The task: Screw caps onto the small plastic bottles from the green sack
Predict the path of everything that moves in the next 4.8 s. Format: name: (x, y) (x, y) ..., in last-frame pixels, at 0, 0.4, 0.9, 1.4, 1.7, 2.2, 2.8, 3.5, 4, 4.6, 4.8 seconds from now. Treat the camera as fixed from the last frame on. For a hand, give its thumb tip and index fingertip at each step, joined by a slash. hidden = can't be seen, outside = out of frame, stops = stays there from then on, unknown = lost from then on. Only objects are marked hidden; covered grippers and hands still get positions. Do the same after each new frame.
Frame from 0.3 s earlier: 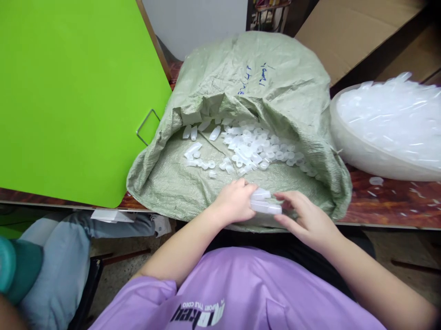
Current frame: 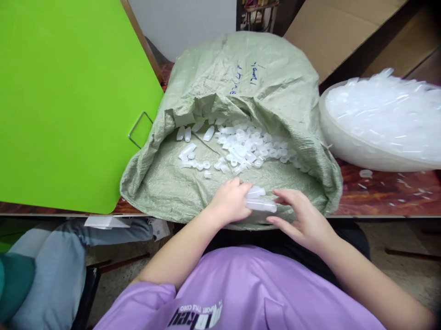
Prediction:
bunch of small translucent plastic bottles: (255, 194) (255, 196) (253, 196) (249, 192) (249, 191) (243, 191) (245, 190) (249, 194) (249, 199) stops
small translucent plastic bottle: (264, 206) (264, 207) (262, 202) (275, 240) hidden hidden hidden hidden hidden hidden hidden
small translucent plastic cap: hidden hidden hidden hidden hidden (267, 169) (251, 188) (255, 188) (259, 195) stops
left hand: (250, 205)/(253, 188) (251, 206)/(254, 188) (250, 207)/(253, 188) (247, 202)/(248, 182) (246, 203)/(244, 191) (242, 203)/(245, 184) (246, 200)/(248, 185) (247, 203)/(249, 189) (247, 207)/(251, 196) stops
right hand: (272, 214)/(269, 203) (269, 216)/(265, 205) (262, 205)/(261, 203) (279, 222)/(273, 208) (263, 165)/(262, 156) (263, 175)/(263, 170) (258, 206)/(244, 202) (259, 207)/(251, 200) (265, 198)/(254, 192) (260, 196)/(259, 192) (258, 198)/(257, 185)

